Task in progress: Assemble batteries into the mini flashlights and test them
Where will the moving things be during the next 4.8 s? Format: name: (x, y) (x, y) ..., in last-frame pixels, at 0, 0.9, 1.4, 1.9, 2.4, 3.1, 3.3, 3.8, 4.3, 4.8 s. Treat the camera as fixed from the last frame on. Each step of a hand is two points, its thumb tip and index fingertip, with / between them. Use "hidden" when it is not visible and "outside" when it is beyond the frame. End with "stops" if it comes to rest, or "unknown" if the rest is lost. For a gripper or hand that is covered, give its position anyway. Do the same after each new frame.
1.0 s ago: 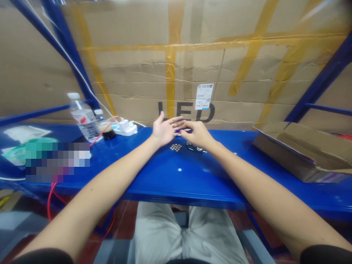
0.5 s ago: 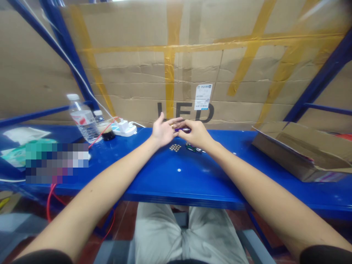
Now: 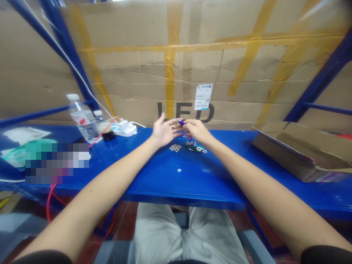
purple mini flashlight: (182, 123) (182, 133) (182, 130) (182, 133) (179, 134) stops
green mini flashlight: hidden hidden hidden hidden (156, 148) (156, 148) (156, 148) (158, 143) (185, 127) (183, 131)
left hand: (164, 111)/(182, 118) (164, 112)/(182, 118) (175, 115)/(181, 122) (179, 129)/(178, 129) (174, 130)/(173, 131) (172, 138)/(171, 138) (170, 135)/(169, 133) (157, 152)/(165, 141) (179, 133)/(181, 130) (165, 141)/(172, 142)
right hand: (185, 127)/(181, 130) (180, 135)/(178, 136) (182, 133)/(176, 131) (185, 137)/(180, 125) (189, 137)/(187, 132) (189, 137)/(187, 138) (190, 136)/(188, 137) (191, 135)/(189, 136) (183, 133)/(185, 134) (181, 134)/(183, 136)

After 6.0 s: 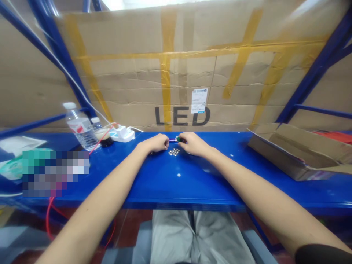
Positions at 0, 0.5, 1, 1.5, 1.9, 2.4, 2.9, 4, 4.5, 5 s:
green mini flashlight: (179, 139) (182, 137) (183, 137) (182, 135) (182, 135) (183, 136) (183, 135) (183, 132) stops
left hand: (163, 148)/(166, 149) (161, 151)/(164, 151) (163, 151)/(166, 150) (178, 137)/(179, 136) (182, 137)/(184, 137) (182, 137)/(184, 137) (182, 136)/(184, 136) (181, 136)/(183, 135) (181, 135)/(183, 134) (176, 133)/(179, 133)
right hand: (180, 143)/(179, 144) (182, 140)/(181, 141) (186, 139)/(179, 139) (186, 139)/(180, 138) (183, 140)/(180, 140) (183, 139)/(180, 139) (185, 137)/(179, 138) (189, 131)/(182, 133) (187, 132)/(183, 131) (184, 135)/(185, 132)

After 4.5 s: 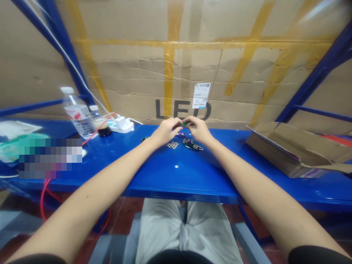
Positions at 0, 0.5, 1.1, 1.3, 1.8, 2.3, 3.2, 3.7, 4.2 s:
green mini flashlight: (183, 125) (184, 125) (184, 128) (183, 127) (185, 126) (184, 125) (180, 135) stops
left hand: (181, 128)/(182, 127) (176, 125)/(179, 126) (171, 134)/(175, 135) (176, 129)/(180, 128) (179, 131)/(186, 127) (178, 128)/(183, 126) (170, 139)/(171, 141) (167, 141)/(168, 142) (174, 132)/(178, 130)
right hand: (187, 125)/(183, 124) (183, 128)/(184, 125) (185, 131)/(181, 129) (186, 130)/(182, 128) (187, 129)/(186, 128) (186, 128)/(185, 126) (179, 138)/(178, 137) (179, 139)/(175, 139) (181, 138)/(177, 136)

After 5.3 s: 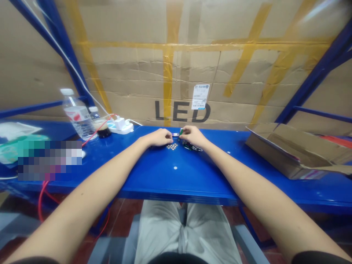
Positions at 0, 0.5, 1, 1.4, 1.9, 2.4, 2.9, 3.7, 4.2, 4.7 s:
green mini flashlight: (181, 132) (181, 135) (180, 136) (180, 136) (181, 135) (180, 135) (174, 132) (170, 126) (175, 125) (175, 129)
flashlight end cap with keychain: hidden hidden hidden hidden hidden hidden (190, 141) (188, 139) (186, 128) (182, 129)
left hand: (171, 141)/(171, 143) (170, 138)/(171, 139) (170, 140)/(171, 141) (169, 141)/(168, 140) (178, 136)/(178, 134) (178, 138)/(178, 136) (177, 132)/(175, 131) (174, 125)/(176, 124) (179, 129)/(179, 126) (181, 131)/(181, 129)
right hand: (179, 137)/(180, 135) (180, 140)/(178, 138) (180, 140)/(177, 138) (180, 140)/(178, 138) (180, 140)/(178, 139) (178, 140)/(176, 138) (189, 129)/(186, 124) (188, 141)/(188, 143) (185, 127)/(186, 128) (182, 129)/(182, 130)

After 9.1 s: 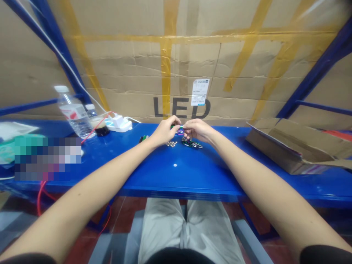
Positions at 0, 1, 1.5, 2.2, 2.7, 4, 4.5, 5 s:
flashlight end cap with keychain: (183, 128) (183, 126) (183, 126) (184, 126) (185, 128) (193, 139) hidden hidden
flashlight end cap with keychain: hidden hidden hidden hidden hidden (186, 140) (185, 137) (182, 122)
right hand: (181, 128)/(187, 128) (181, 126)/(183, 127) (185, 128)/(185, 132) (185, 127)/(190, 133) (182, 125)/(189, 130) (193, 137)/(200, 140) (188, 140)/(185, 141) (184, 122)/(184, 124)

